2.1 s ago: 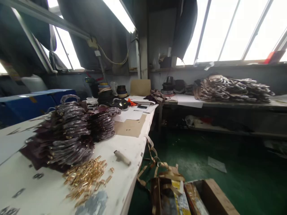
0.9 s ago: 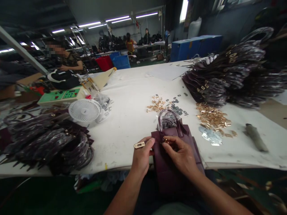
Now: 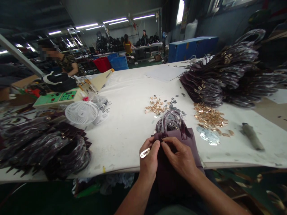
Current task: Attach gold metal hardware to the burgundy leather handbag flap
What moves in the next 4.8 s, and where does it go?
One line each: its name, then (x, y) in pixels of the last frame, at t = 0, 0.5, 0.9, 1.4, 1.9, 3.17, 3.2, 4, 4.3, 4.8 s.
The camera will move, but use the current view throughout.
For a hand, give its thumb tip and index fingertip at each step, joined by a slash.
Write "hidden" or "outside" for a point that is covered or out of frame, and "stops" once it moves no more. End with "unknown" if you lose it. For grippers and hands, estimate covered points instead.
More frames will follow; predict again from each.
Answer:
burgundy leather handbag panel: (175, 163) (174, 160) (174, 159) (177, 148) (174, 154) (175, 163) (175, 163) (180, 162) (180, 162) (178, 160)
small gold strap loop: (161, 142) hidden hidden hidden (156, 138) (158, 144) (157, 143) hidden hidden hidden
small gold strap loop: hidden hidden hidden hidden (188, 129) (181, 144) (181, 144) (187, 136) stops
left hand: (158, 140)/(159, 139) (159, 138)/(159, 135) (159, 137)/(159, 136) (162, 136)/(160, 132) (155, 137)/(149, 133) (182, 131)/(181, 130) (182, 131)/(181, 130) (211, 139)/(203, 128) (179, 131)/(179, 126) (180, 140)/(179, 124)
right hand: (164, 144)/(162, 141) (165, 141)/(163, 139) (164, 140)/(161, 139) (163, 136)/(163, 139) (192, 130)/(189, 129) (182, 145)/(182, 146) (182, 145)/(181, 147) (178, 146)/(174, 138) (190, 131)/(190, 129) (190, 136)/(188, 133)

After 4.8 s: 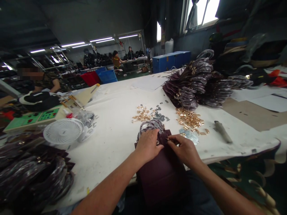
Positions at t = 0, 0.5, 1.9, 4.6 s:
burgundy leather handbag panel: (161, 167) (162, 169) (163, 168) (160, 161)
left hand: (162, 146)/(159, 132) (164, 144)/(161, 127) (165, 139)/(168, 123) unknown

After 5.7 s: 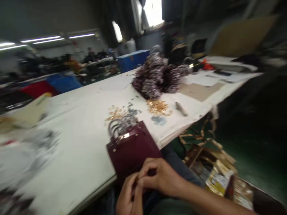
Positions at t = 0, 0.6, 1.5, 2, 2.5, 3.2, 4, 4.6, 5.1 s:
burgundy leather handbag panel: (134, 152) (134, 152) (134, 152) (134, 152) (134, 152) (134, 162) (136, 164) (137, 161) (138, 159)
small gold strap loop: (136, 134) (136, 134) (136, 134) (136, 134) (136, 134) (134, 137) (131, 141) (129, 139) (130, 139)
gold metal clasp piece: hidden (131, 182) (132, 189) (130, 179) (131, 180) (115, 160) hidden hidden hidden
left hand: (138, 184)/(138, 177) (134, 184)/(135, 177) (128, 182)/(132, 169) (130, 182)/(132, 176) (130, 184)/(132, 179) (113, 164)/(99, 158) (103, 154)/(104, 151) (107, 151)/(118, 143) (107, 148)/(118, 140)
right hand: (133, 187)/(138, 184) (133, 186)/(132, 183) (129, 184)/(133, 190) (131, 180)/(134, 181) (132, 183)/(134, 183) (110, 163)/(111, 159) (127, 144)/(121, 141) (125, 141)/(121, 142) (125, 141)/(120, 142)

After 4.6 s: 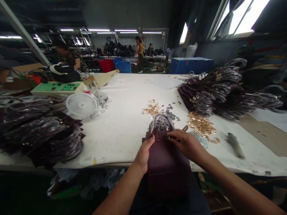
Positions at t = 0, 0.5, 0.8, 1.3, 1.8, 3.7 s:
burgundy leather handbag panel: (167, 162) (167, 160) (167, 159) (167, 160) (167, 161) (157, 149)
small gold strap loop: (168, 138) (166, 137) hidden hidden hidden (168, 121)
right hand: (171, 138)/(166, 137) (168, 138)/(162, 136) (169, 137)/(162, 135) (167, 138)/(161, 137) (165, 138)/(162, 140) (156, 174)/(159, 149)

